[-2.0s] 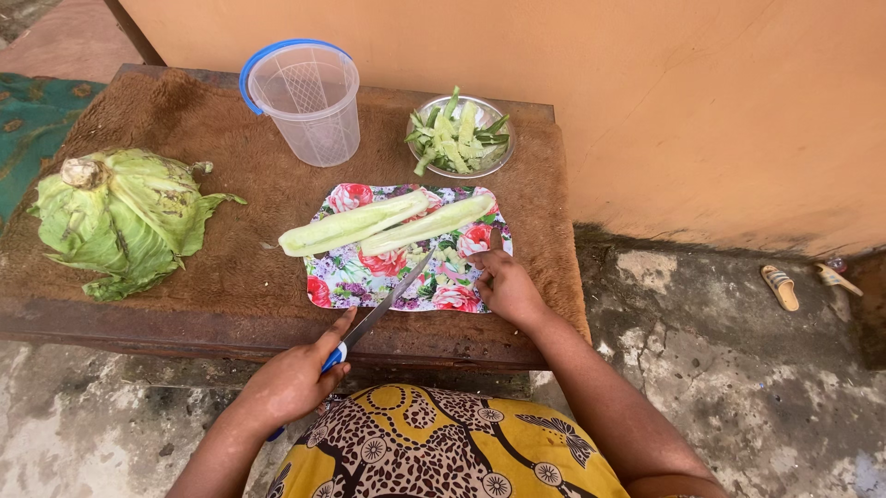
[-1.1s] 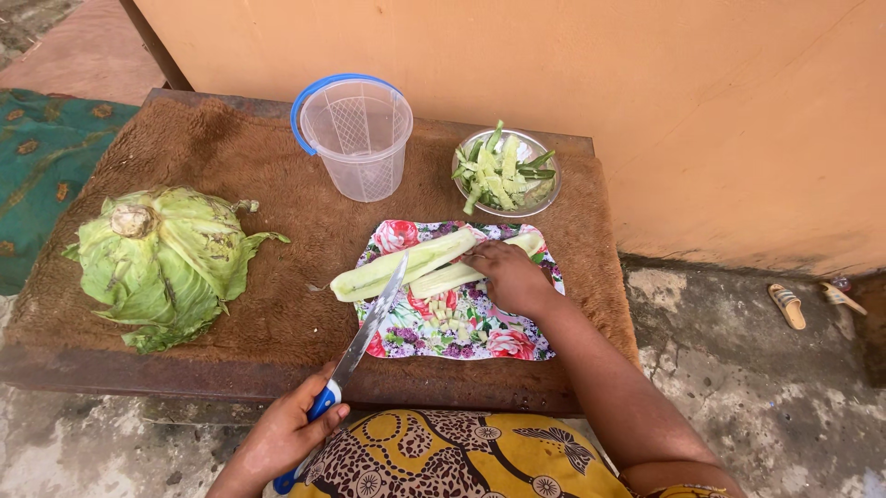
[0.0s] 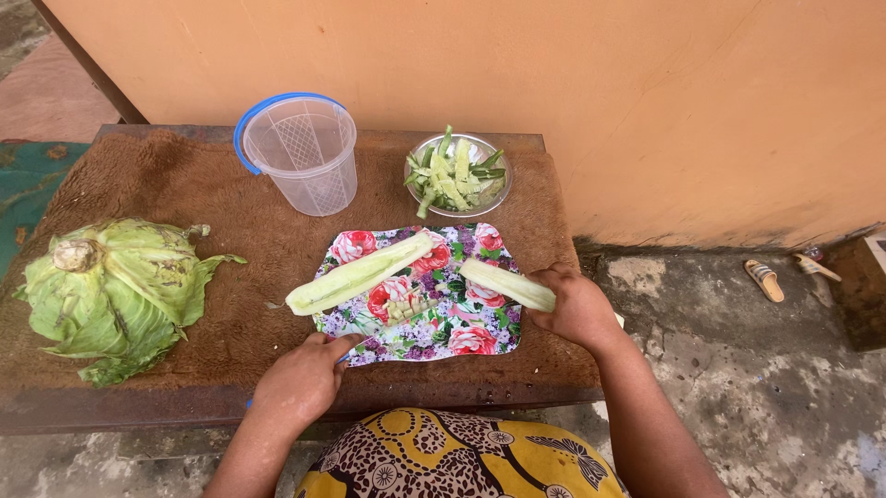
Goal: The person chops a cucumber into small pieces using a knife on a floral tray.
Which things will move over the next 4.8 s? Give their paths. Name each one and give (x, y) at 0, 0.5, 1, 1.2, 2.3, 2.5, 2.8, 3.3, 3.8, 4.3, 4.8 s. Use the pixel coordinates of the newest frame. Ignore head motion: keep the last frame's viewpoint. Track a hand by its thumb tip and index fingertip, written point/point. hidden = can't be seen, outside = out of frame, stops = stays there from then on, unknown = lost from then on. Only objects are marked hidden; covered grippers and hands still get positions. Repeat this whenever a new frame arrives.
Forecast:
blue-handled knife: (354, 346) (359, 328) (358, 348) (350, 358) (435, 335) (439, 331) (426, 345) (423, 356) (345, 386) (293, 399) (289, 397)
peeled cucumber half: (537, 296) (487, 307) (459, 316) (479, 311) (482, 309) (483, 305) (475, 309) (484, 304) (494, 282) (357, 278) (362, 277)
left hand: (338, 367)/(357, 337) (338, 369)/(332, 335) (334, 395)/(329, 364) (344, 389)/(334, 356) (412, 390)/(419, 332) (409, 381)/(432, 320) (387, 409)/(408, 344) (382, 421)/(400, 361) (346, 436)/(327, 386) (305, 455)/(289, 408) (298, 456)/(285, 408)
right hand: (534, 318)/(531, 280) (478, 326)/(481, 289) (483, 341)/(485, 307) (501, 338)/(507, 312) (503, 322)/(506, 313) (499, 326)/(505, 312) (495, 329)/(500, 312) (498, 324)/(506, 312) (505, 300)/(504, 278) (362, 291)/(353, 281) (441, 302)/(428, 273)

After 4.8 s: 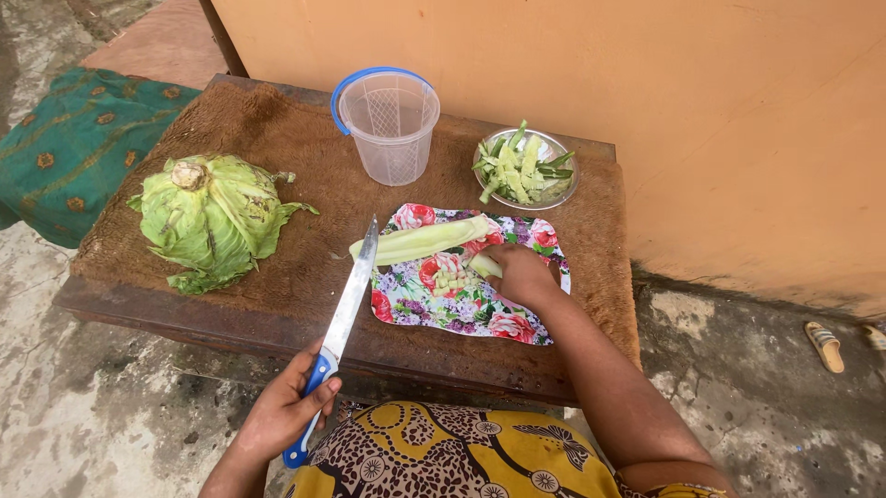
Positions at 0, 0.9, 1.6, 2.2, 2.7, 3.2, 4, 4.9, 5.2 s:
blue-handled knife: (338, 332) (456, 314) (447, 300) (438, 254) (447, 279) (520, 281) (546, 301) (531, 283) (540, 288)
short cucumber chunk: (485, 266) (507, 298) (513, 298) (453, 303) (479, 285) (520, 321) (521, 324) (528, 321) (530, 330)
left hand: (337, 384)/(331, 342) (428, 339)/(434, 309) (427, 330)/(437, 315) (428, 284)/(436, 278) (466, 311)/(452, 296) (523, 359)/(502, 288) (532, 358)/(509, 307) (531, 358)/(506, 291) (532, 369)/(507, 293)
right hand: (490, 283)/(483, 254) (513, 316)/(504, 305) (512, 315)/(527, 293) (458, 322)/(453, 291) (484, 291)/(476, 276) (532, 324)/(513, 297) (538, 325)/(521, 310) (542, 318)/(523, 301) (544, 324)/(527, 310)

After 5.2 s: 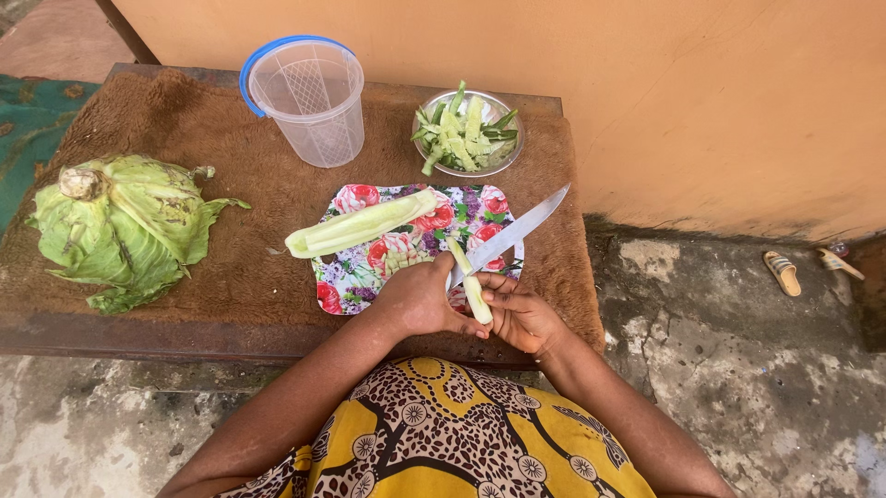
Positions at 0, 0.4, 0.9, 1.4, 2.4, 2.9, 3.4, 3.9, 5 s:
blue-handled knife: (479, 257) (482, 258) (486, 275) (490, 277) (475, 264) (485, 279) (487, 281) (458, 263) (341, 283)
short cucumber chunk: (478, 300) (475, 296) (467, 288) (469, 275) (466, 303) (464, 297) (461, 278) (477, 260) (454, 267)
left hand: (477, 341)/(447, 266) (481, 332)/(452, 265) (479, 323)/(451, 283) (476, 303)/(454, 286) (473, 343)/(445, 275) (476, 335)/(452, 288) (472, 307)/(452, 294) (464, 256)/(456, 277) (345, 316)/(337, 304)
right hand: (488, 293)/(471, 281) (486, 290)/(472, 277) (483, 287)/(468, 275) (488, 276)/(469, 263) (478, 295)/(464, 286) (482, 290)/(465, 283) (492, 276)/(476, 271) (490, 259)/(483, 251) (459, 278)/(443, 274)

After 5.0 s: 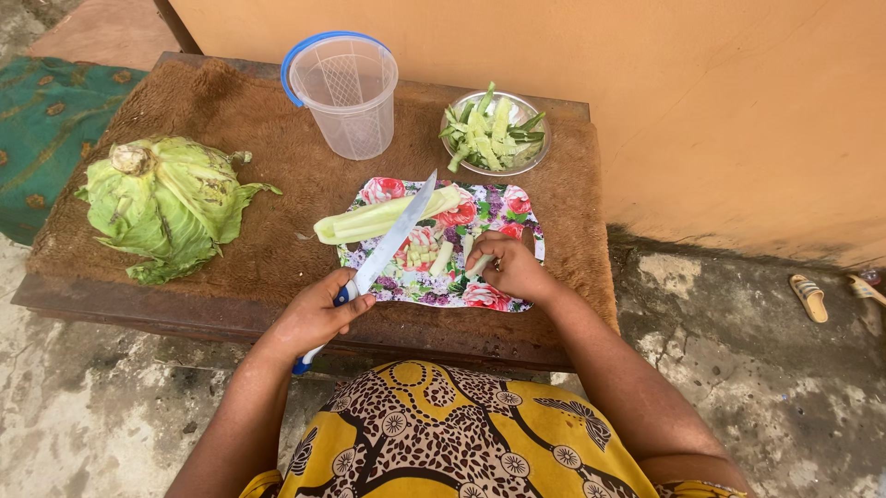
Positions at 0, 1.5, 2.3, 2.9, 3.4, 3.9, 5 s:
blue-handled knife: (371, 268) (389, 296) (392, 303) (400, 302) (405, 306) (409, 308) (411, 316)
short cucumber chunk: (480, 263) (463, 278) stops
left hand: (373, 301)/(366, 289) (358, 328)/(365, 296) (336, 350)/(376, 304) (349, 359)/(382, 305) (364, 350)/(394, 305) (358, 357)/(392, 305) (355, 362)/(391, 310)
right hand: (484, 274)/(469, 269) (473, 290)/(471, 274) (457, 291)/(469, 282) stops

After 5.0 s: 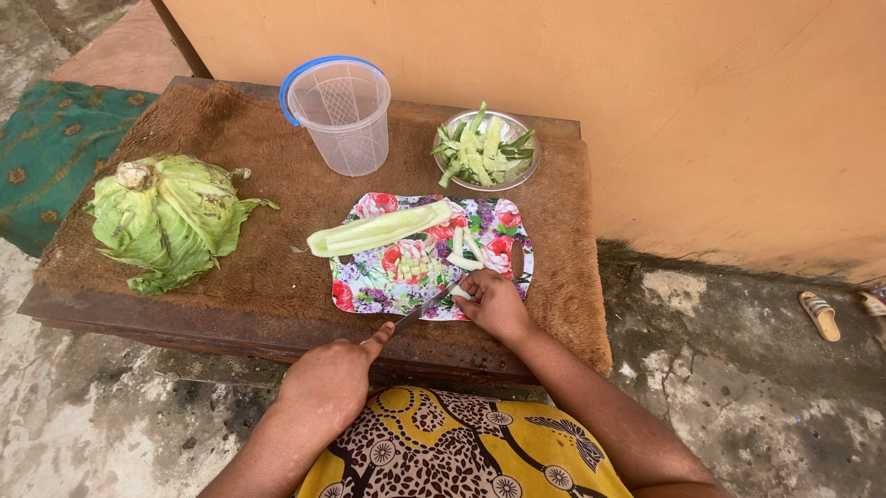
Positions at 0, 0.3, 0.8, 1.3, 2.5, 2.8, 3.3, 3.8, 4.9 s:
left hand: (345, 370)/(382, 319) (349, 372)/(384, 321) (349, 357)/(385, 319) (352, 373)/(389, 323) (363, 371)/(397, 323) (365, 369)/(398, 322) (347, 367)/(390, 319) (363, 368)/(400, 322) (354, 367)/(392, 313)
right hand: (456, 302)/(467, 291) (457, 300)/(468, 292) (458, 301)/(471, 294) (461, 302)/(470, 296) (464, 300)/(474, 294) (462, 302)/(472, 294) (467, 305)/(471, 290) (465, 300)/(485, 296) (465, 301)/(478, 280)

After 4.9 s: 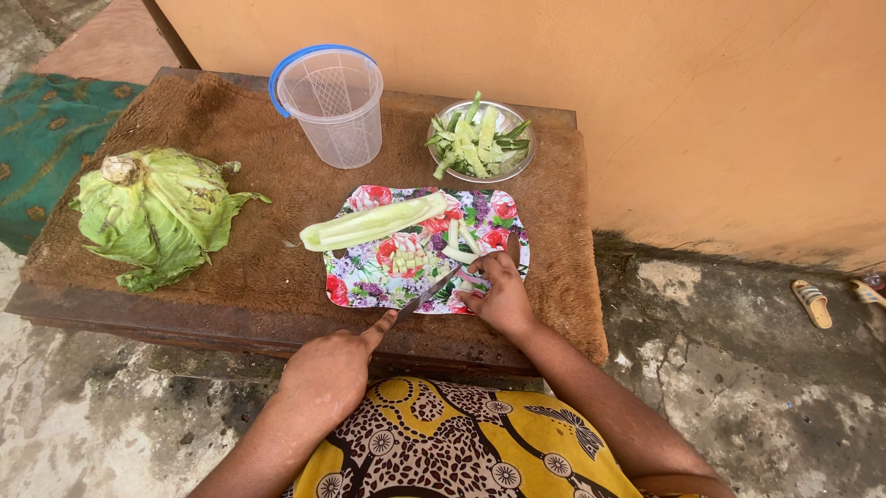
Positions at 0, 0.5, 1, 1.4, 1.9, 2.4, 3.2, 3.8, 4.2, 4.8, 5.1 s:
blue-handled knife: (404, 311) (412, 322) (416, 316) (423, 311) (360, 329) (337, 332) (330, 310) (333, 293) (377, 299) (391, 302) (389, 295)
thin cucumber strip: (460, 256) (460, 256) (460, 256) (460, 256) (460, 256) (460, 256) (451, 252) (464, 274) (466, 280) stops
left hand: (348, 364)/(387, 308) (355, 367)/(396, 319) (363, 364)/(403, 315) (374, 358)/(407, 311) (314, 367)/(350, 323) (295, 365)/(326, 320) (305, 326)/(319, 298) (296, 317)/(315, 284) (320, 334)/(359, 297) (334, 342)/(372, 298) (339, 338)/(376, 290)
right hand: (461, 294)/(473, 273) (466, 295)/(475, 287) (466, 293)/(474, 289) (466, 294)/(473, 290) (471, 296)/(471, 284) (428, 297)/(423, 286) (449, 265)/(451, 246) (459, 284)/(466, 271) (461, 289)/(466, 276) stops

